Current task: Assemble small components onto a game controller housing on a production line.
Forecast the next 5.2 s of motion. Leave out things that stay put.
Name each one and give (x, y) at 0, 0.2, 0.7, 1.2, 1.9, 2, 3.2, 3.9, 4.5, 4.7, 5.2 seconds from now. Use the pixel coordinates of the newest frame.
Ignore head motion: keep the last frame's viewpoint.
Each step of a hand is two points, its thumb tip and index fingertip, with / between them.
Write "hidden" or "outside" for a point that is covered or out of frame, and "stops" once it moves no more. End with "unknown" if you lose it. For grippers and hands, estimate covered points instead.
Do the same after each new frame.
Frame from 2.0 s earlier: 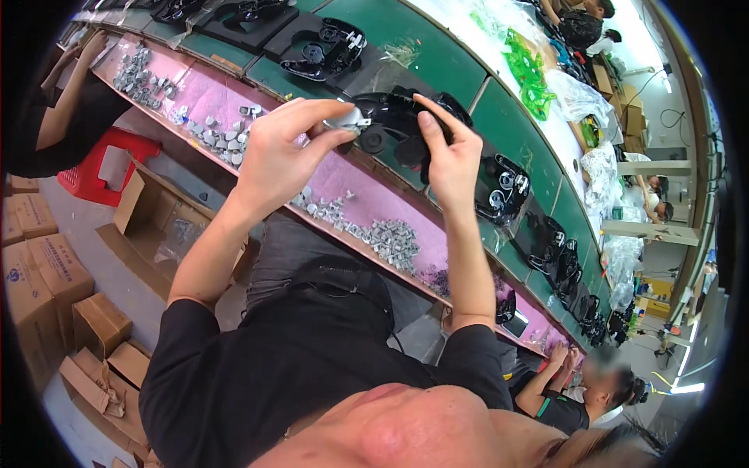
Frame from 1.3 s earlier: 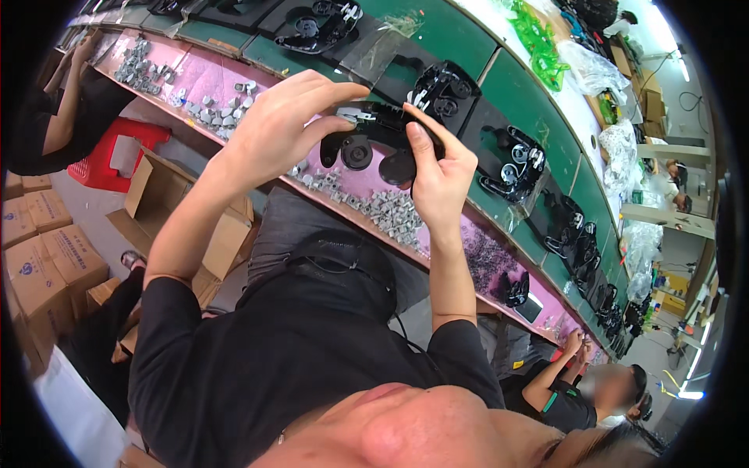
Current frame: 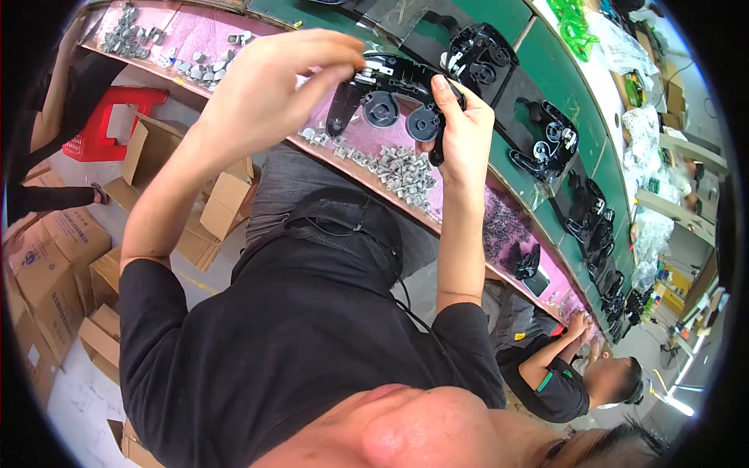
black controller housing: (396, 94) (397, 92) hidden hidden hidden hidden (445, 32) stops
small gray plastic bracket: hidden hidden (352, 111) (352, 112) (379, 121) (386, 129) (394, 116) (302, 99) (297, 155) (286, 152) (237, 84)
tiny black spring: hidden hidden hidden hidden hidden (471, 183) (403, 110) hidden hidden hidden hidden
left hand: (338, 72)/(352, 56) (349, 89)/(357, 55) (374, 28)/(380, 27) (349, 119)/(349, 108) (369, 127)/(376, 112) (378, 136)/(385, 123) (386, 128)/(397, 110) (308, 113)/(311, 97) (304, 165)/(307, 149) (296, 161)/(299, 146) (255, 94)/(254, 80)
right hand: (434, 74)/(417, 81) (438, 78)/(423, 79) (486, 135)/(484, 117) (406, 157)/(408, 151) (479, 195)/(486, 194) (474, 190)/(481, 188) (419, 107)/(404, 99) outside (275, 58)/(272, 55) (277, 61)/(272, 58) (282, 56)/(273, 40)

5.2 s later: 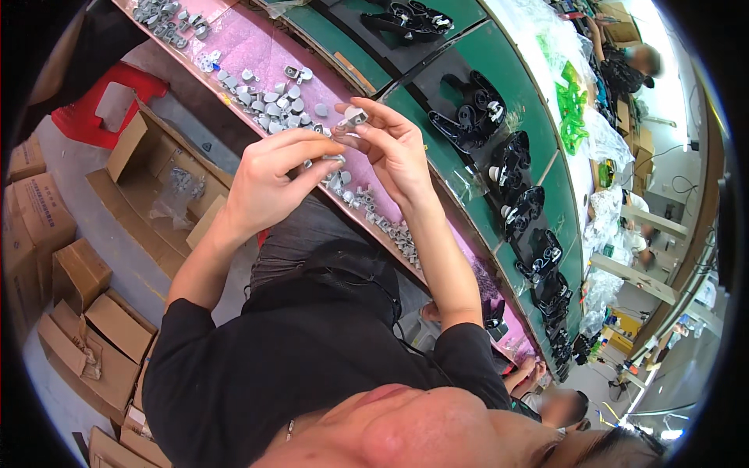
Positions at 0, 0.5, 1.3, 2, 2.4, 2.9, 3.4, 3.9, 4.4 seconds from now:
small gray plastic bracket: (334, 158) (364, 169) (374, 195) (377, 215) (360, 250) (349, 226) (356, 180) (373, 166) (368, 170)
gray trigger button: (353, 118) (385, 136) (489, 105) (464, 131) (450, 146) stops
gray trigger button: (321, 110) (321, 110) (321, 110) (321, 110) (319, 106) (328, 111) (356, 148) (371, 151) (374, 155)
left hand: (333, 164)/(338, 150) (360, 174)/(369, 161) (368, 200)/(378, 187) (373, 218)/(383, 206) (356, 254)/(366, 243) (343, 227)/(351, 214) (350, 186)/(358, 175) (358, 177)/(367, 164) (355, 173)/(358, 165)
right hand: (360, 125)/(350, 99) (396, 124)/(374, 110) (466, 100)/(479, 91) (404, 137)/(408, 125) (325, 112)/(323, 95) (323, 117)/(323, 101) (363, 140)/(351, 130) (381, 155)/(371, 135) (381, 161)/(372, 143)

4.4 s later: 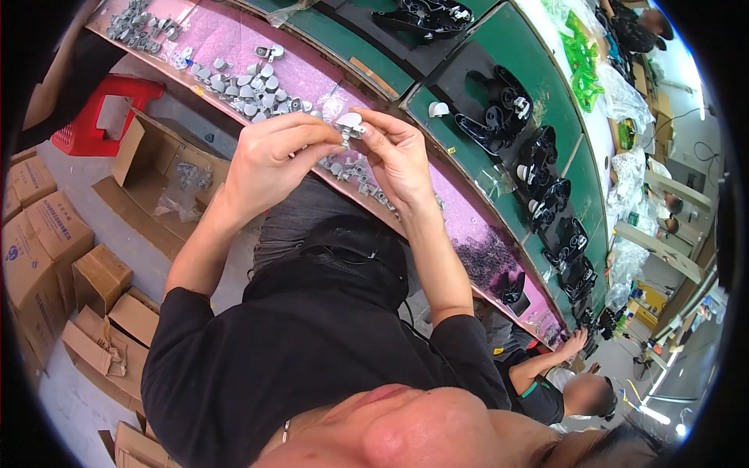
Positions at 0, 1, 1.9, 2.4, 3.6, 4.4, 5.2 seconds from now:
gray trigger button: (349, 123) (363, 112) (339, 127) (420, 66) (423, 135) (416, 138) (405, 145)
black controller housing: hidden hidden outside (459, 77) (423, 146) (419, 143) (412, 149)
left hand: (332, 145)/(333, 135) (351, 139)/(363, 103) (335, 150)/(344, 120) (401, 84)/(404, 48) (396, 139)/(398, 126) (386, 137)/(391, 127) (377, 143)/(381, 132)
right hand: (363, 129)/(352, 111) outside outside (501, 66)/(500, 49) (470, 142)/(463, 129) (465, 139)/(453, 130) (454, 140)/(440, 135)

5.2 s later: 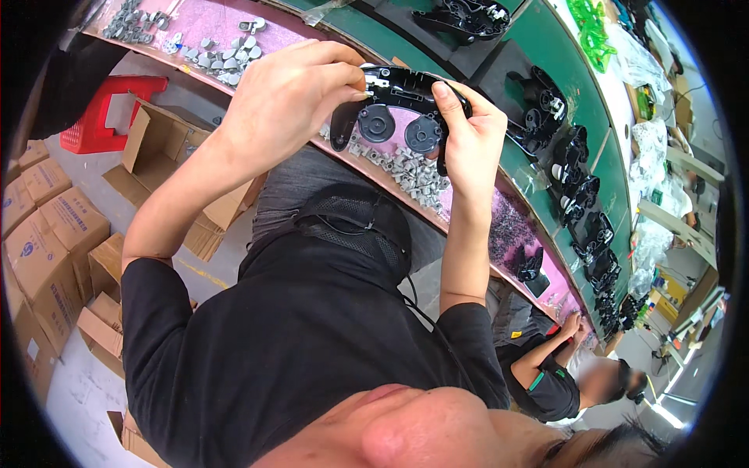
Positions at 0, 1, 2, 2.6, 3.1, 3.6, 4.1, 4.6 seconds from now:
black controller housing: (400, 103) (404, 95) hidden hidden (474, 39) stops
small gray plastic bracket: hidden hidden (352, 114) (364, 113) (376, 116) (428, 130) (435, 120) (432, 115)
tiny black spring: hidden hidden hidden hidden (458, 203) (462, 116) (444, 100) (450, 97)
left hand: (348, 88)/(351, 76) (354, 67)/(366, 46) (352, 117)/(349, 110) (360, 118)/(362, 108) (369, 119)/(374, 113) (419, 135)/(424, 121) (424, 126)/(426, 112) unknown
right hand: (438, 81)/(424, 80) (443, 78)/(430, 81) (450, 154)/(451, 150) (468, 214)/(466, 206) (457, 208)/(461, 204) (473, 122)/(471, 108) (455, 101)/(453, 89) (453, 100)/(448, 87)

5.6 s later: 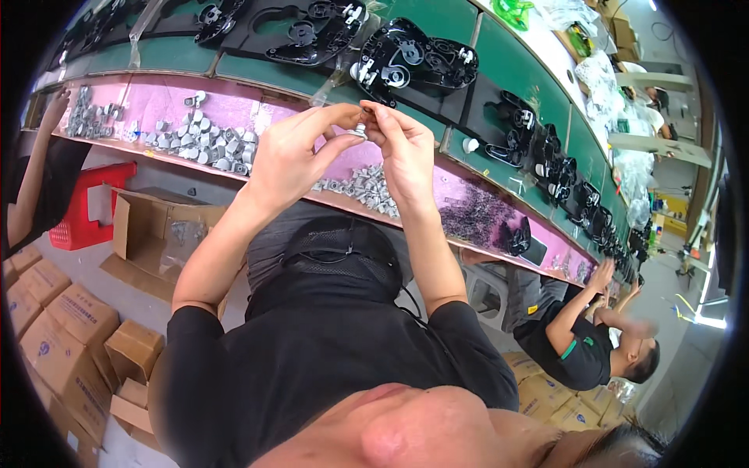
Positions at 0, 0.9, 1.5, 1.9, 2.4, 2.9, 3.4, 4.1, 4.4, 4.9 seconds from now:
small gray plastic bracket: (358, 132) (275, 220) (257, 215) (264, 209) (267, 187) (309, 146) (317, 143) (301, 126) hidden hidden
gray trigger button: (200, 97) (200, 97) (228, 101) (251, 105) (287, 113) (342, 111) (331, 124) (309, 119) (305, 115) (252, 107)
left hand: (354, 138)/(353, 115) (276, 229)/(283, 210) (256, 224)/(262, 206) (263, 216)/(268, 200) (264, 195)/(269, 177) (304, 153)/(314, 134) (311, 151)/(319, 134) (293, 134)/(293, 113) (290, 125)/(291, 92) (245, 123)/(244, 92)
right hand: (376, 109)/(362, 104) (227, 120)/(208, 107) (213, 124)/(213, 121) (225, 120)/(227, 116) (284, 114)/(276, 102) (351, 108)/(334, 90) (341, 115)/(326, 102) (319, 114)/(310, 103) (311, 104)/(310, 85) outside

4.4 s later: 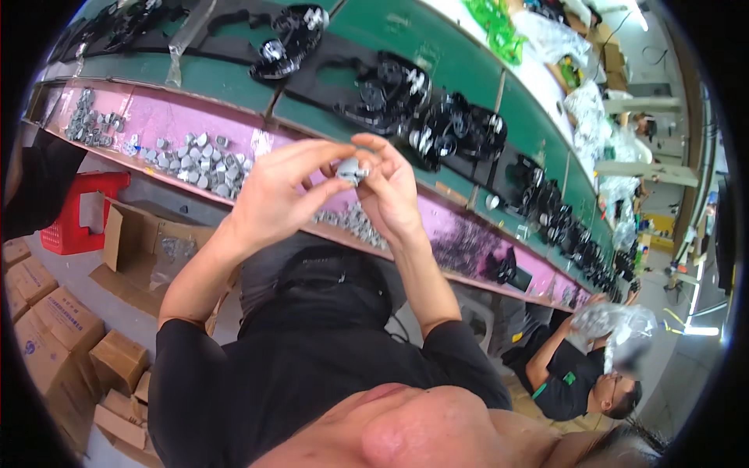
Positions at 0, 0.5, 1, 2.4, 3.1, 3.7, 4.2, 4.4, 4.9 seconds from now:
gray trigger button: (352, 171) (290, 150) (239, 147) (312, 130) (329, 164) (330, 167) (330, 152) (317, 123) hidden
black controller housing: outside outside outside (363, 145) (352, 177) (352, 174) (353, 169) (349, 142) hidden
left hand: (342, 183)/(347, 149) (295, 174)/(297, 141) (248, 172)/(247, 146) (312, 139)/(305, 108) (305, 165)/(309, 148) (309, 167)/(310, 155) (298, 151)/(306, 121) (291, 129)/(288, 99) (214, 92)/(219, 71)
right hand: (361, 161)/(354, 136) outside outside (378, 137)/(387, 103) (381, 161)/(372, 140) (385, 157)/(372, 144) (385, 147)/(375, 161) (418, 152)/(395, 127) (364, 456)/outside

